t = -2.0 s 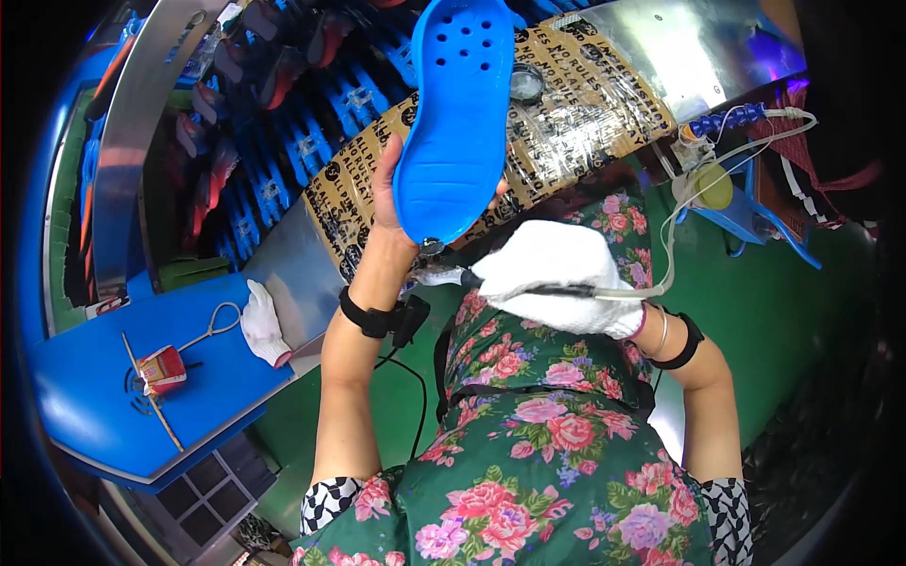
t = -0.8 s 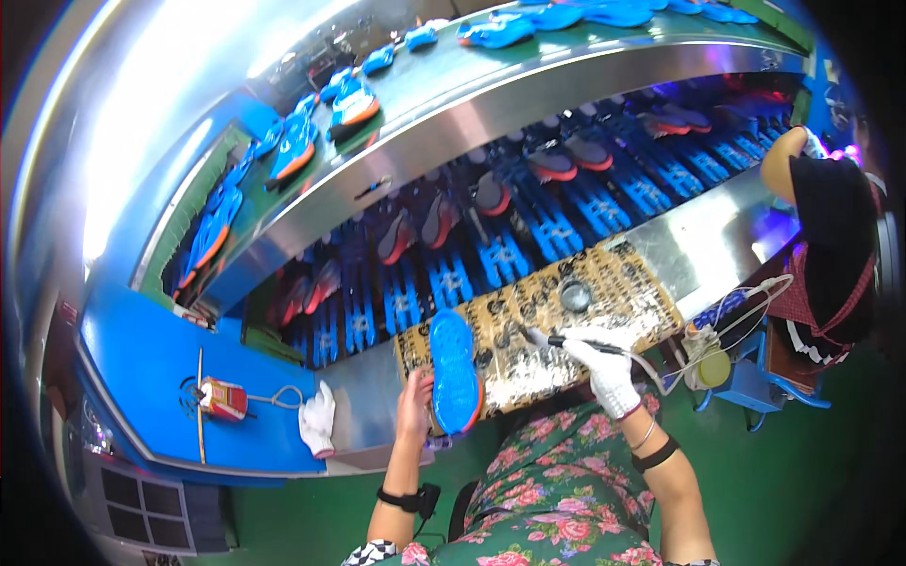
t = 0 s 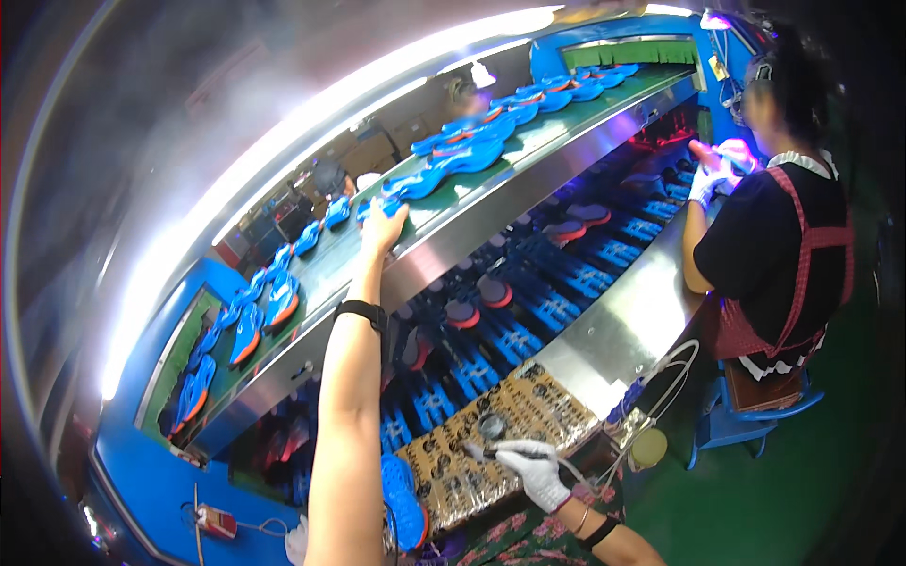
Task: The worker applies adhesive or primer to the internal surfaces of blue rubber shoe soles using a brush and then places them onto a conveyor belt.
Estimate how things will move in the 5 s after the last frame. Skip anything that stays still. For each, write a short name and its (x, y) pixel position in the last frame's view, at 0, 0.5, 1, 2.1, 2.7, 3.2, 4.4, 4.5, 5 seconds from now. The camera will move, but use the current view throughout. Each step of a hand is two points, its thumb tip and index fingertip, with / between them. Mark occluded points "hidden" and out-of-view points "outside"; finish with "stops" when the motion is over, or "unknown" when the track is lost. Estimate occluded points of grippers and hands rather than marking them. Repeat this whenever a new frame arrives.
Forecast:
adhesive brush with black handle and feed tube: (498, 453) (503, 451) (507, 426) (446, 464) (451, 494) (454, 498) (473, 526) (466, 526) (488, 507)
blue shoe sole with orange trim: (379, 209) (340, 240) (446, 456) (463, 485) (452, 474) (438, 466) (447, 462) (457, 469) (464, 466)
left hand: (406, 206)/(371, 197) (311, 259)/(316, 253) (436, 472)/(458, 450) (415, 483)/(460, 456) (402, 476)/(456, 453) (394, 466)/(458, 452) (400, 435)/(470, 439) (410, 429)/(483, 442) (429, 441)/(480, 450)
right hand: (502, 457)/(499, 450) (507, 453)/(504, 445) (520, 429)/(516, 418) (460, 487)/(451, 472) (461, 503)/(458, 495) (464, 518)/(459, 511) (483, 536)/(480, 529) (479, 544)/(468, 537) (498, 512)/(494, 500)

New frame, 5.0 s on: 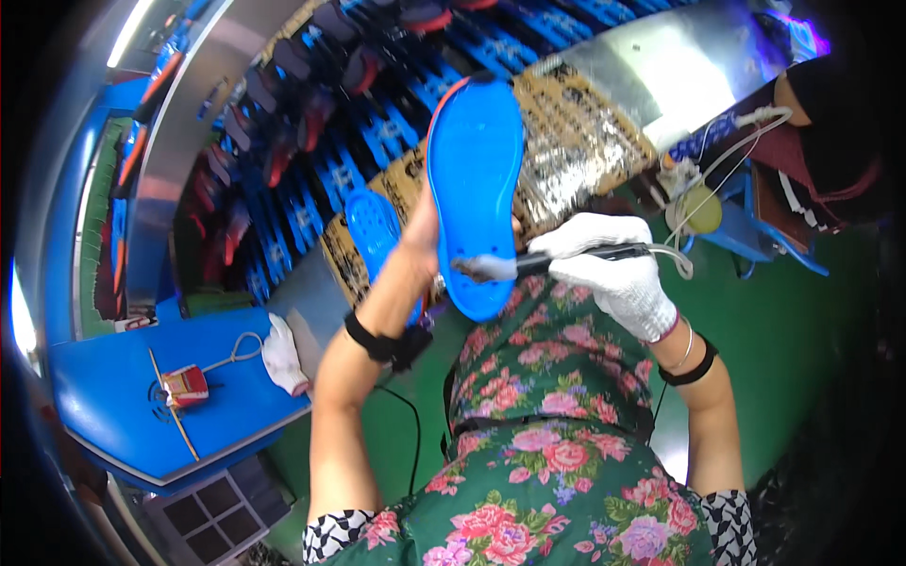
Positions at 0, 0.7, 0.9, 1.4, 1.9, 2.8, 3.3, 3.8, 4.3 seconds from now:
adhesive brush with black handle and feed tube: (535, 262) (554, 228) (551, 212) (523, 223) (546, 204) (521, 284) (514, 287) (518, 302) (530, 272)
blue shoe sole with orange trim: (476, 195) (514, 208) (519, 208) (514, 198) (496, 184) (485, 167) (485, 167) (475, 191) (489, 176)
left hand: (423, 159)/(500, 171) (422, 223)/(500, 197) (434, 221)/(524, 191) (477, 226)/(519, 209) (433, 197)/(499, 162) (414, 168)/(519, 144) (403, 165)/(502, 144) (399, 176)/(493, 164) (425, 172)/(508, 166)
right hand: (553, 272)/(545, 250) (570, 251)/(570, 233) (569, 239)/(571, 218) (537, 260)/(522, 237) (554, 242)/(558, 221) (540, 305)/(539, 290) (535, 309)/(531, 301) (541, 325)/(536, 312) (548, 285)/(547, 267)

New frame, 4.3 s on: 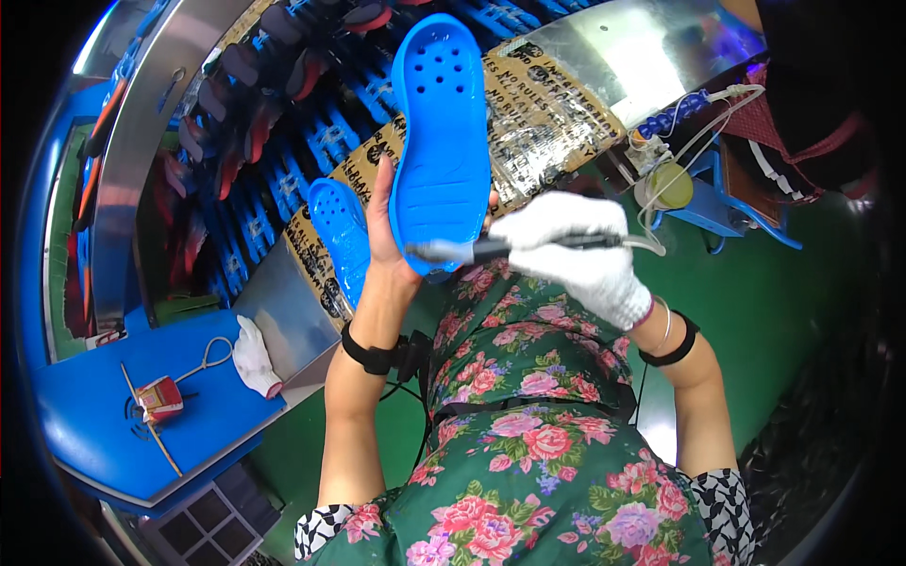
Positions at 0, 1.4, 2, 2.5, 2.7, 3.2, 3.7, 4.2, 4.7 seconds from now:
adhesive brush with black handle and feed tube: (493, 249) (482, 217) (506, 184) (521, 176) (512, 169) (497, 165) (502, 142) (497, 138) (495, 101)
blue shoe sole with orange trim: (343, 238) (343, 238) (343, 238) (350, 250) (331, 254) (322, 262) stops
blue shoe sole with orange trim: (442, 146) (283, 291) (293, 301) stops
left hand: (377, 155)/(464, 143) (261, 322)/(305, 269) (333, 310)/(346, 297) (382, 250)/(307, 219) (365, 252)/(292, 224) (315, 244)/(261, 177) unknown
right hand: (512, 262)/(510, 243) (503, 215)/(495, 198) (525, 184)/(517, 166) (541, 176)/(536, 156) (532, 167)/(525, 149) (515, 167)/(511, 151) (518, 144)/(513, 132) (510, 140)/(504, 129) (512, 98)/(505, 87)

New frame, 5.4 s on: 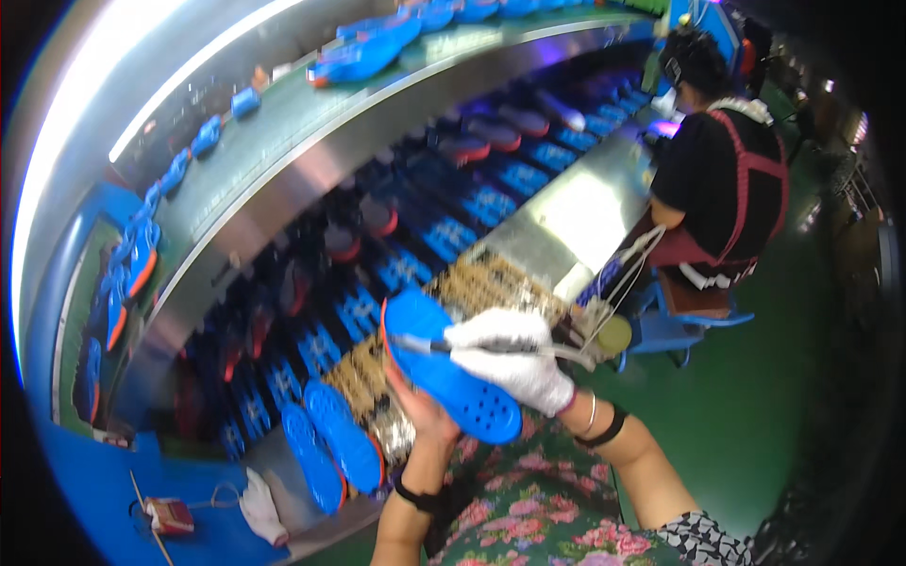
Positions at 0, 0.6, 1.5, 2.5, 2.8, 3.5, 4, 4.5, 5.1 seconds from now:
adhesive brush with black handle and feed tube: (446, 345) (427, 371) (442, 367) (468, 393) (475, 390) (489, 389) (474, 372) (455, 342) (447, 382)
blue shoe sole with orange trim: (447, 368) (438, 363) (417, 364) (405, 334) (418, 330) (416, 337) (424, 408) (442, 388) (424, 368)
left hand: (382, 364)/(419, 328) (387, 378)/(430, 344) (360, 369)/(426, 338) (348, 329)/(421, 305) (364, 309)/(440, 302) (383, 316)/(446, 318) (383, 417)/(431, 397) (402, 400)/(460, 368) (408, 383)/(448, 353)
right hand: (461, 358)/(458, 340) (440, 397)/(426, 383) (459, 394)/(448, 383) (479, 420)/(469, 412) (489, 410)/(484, 409) (502, 389)/(495, 382) (488, 371)/(481, 361) (473, 372)/(466, 355) (465, 408)/(453, 397)

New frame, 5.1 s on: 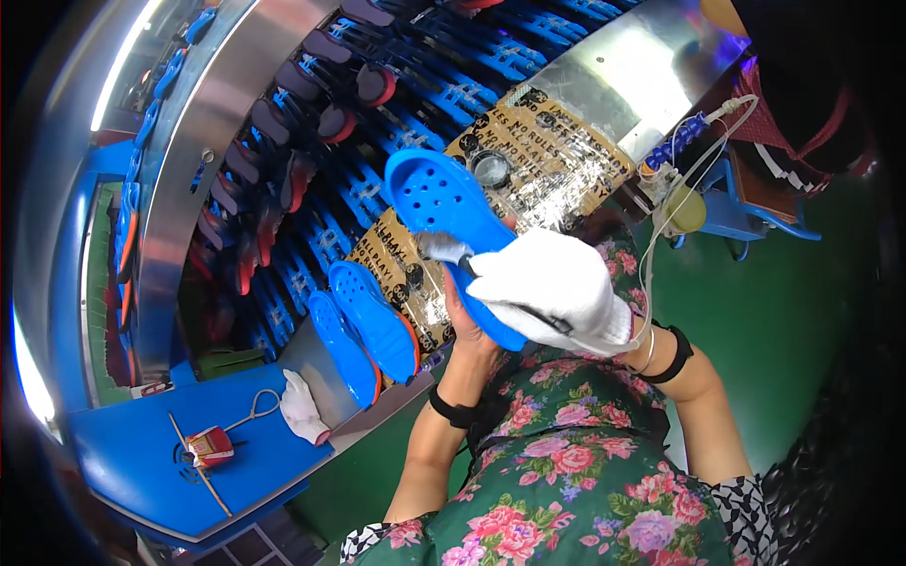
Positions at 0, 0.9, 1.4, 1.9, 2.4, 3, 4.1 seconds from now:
adhesive brush with black handle and feed tube: (476, 265) (490, 290) (526, 278) (528, 297) (532, 212) (557, 171) (557, 178)
blue shoe sole with orange trim: (456, 241) (426, 206) (474, 177) (510, 174) (480, 190) (146, 199) (108, 188)
left hand: (436, 261)/(486, 221) (383, 226)/(471, 177) (416, 181)/(498, 161) (444, 173)/(511, 168) (425, 201)/(497, 186) (105, 293)/(145, 166) (153, 56)/(172, 37)
right hand: (500, 299)/(483, 286) (512, 325)/(499, 317) (549, 291)/(551, 282) (559, 325)/(536, 326) (557, 228)/(551, 213) (579, 174)/(575, 156) (576, 176)/(574, 164)

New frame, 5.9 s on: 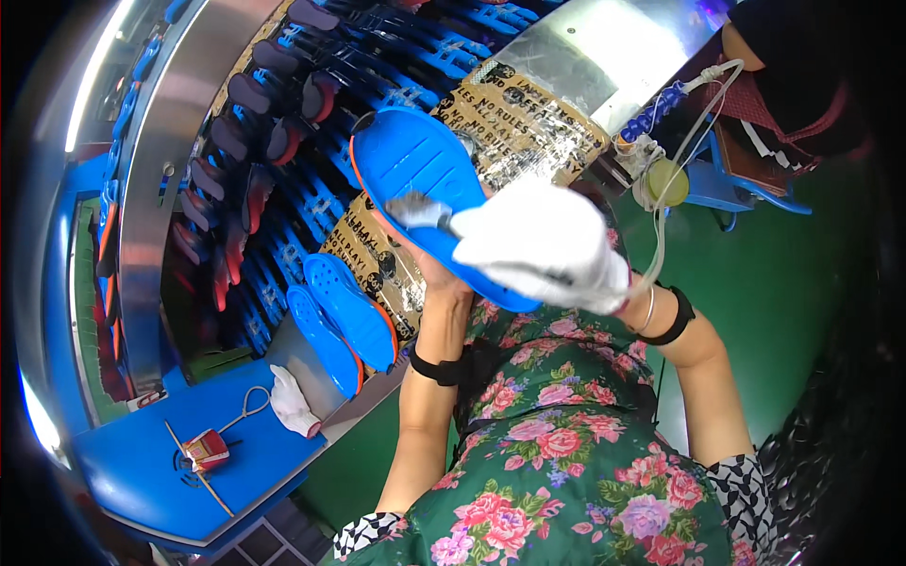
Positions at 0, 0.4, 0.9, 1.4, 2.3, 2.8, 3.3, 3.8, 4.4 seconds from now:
adhesive brush with black handle and feed tube: (456, 224) (468, 267) (482, 235) (491, 292) (535, 213) (525, 203) (498, 154) (479, 222) (482, 244)
blue shoe sole with orange trim: (436, 209) (416, 193) (410, 183) (434, 182) (429, 174) (465, 242) (488, 214) (456, 187) (426, 154)
left hand: (366, 227)/(438, 172) (346, 208)/(449, 166) (327, 197)/(415, 133) (336, 176)/(443, 134) (399, 163)/(437, 141) (410, 256)/(478, 227) (456, 236)/(507, 205) (427, 214)/(487, 169) (379, 200)/(467, 131)
right hand: (483, 263)/(465, 247) (498, 289)/(487, 278) (510, 269)/(504, 256) (517, 303)/(514, 294) (561, 219)/(550, 199) (547, 205)/(537, 185) (523, 210)/(509, 184) (510, 256)/(502, 238) (498, 275)/(489, 266)

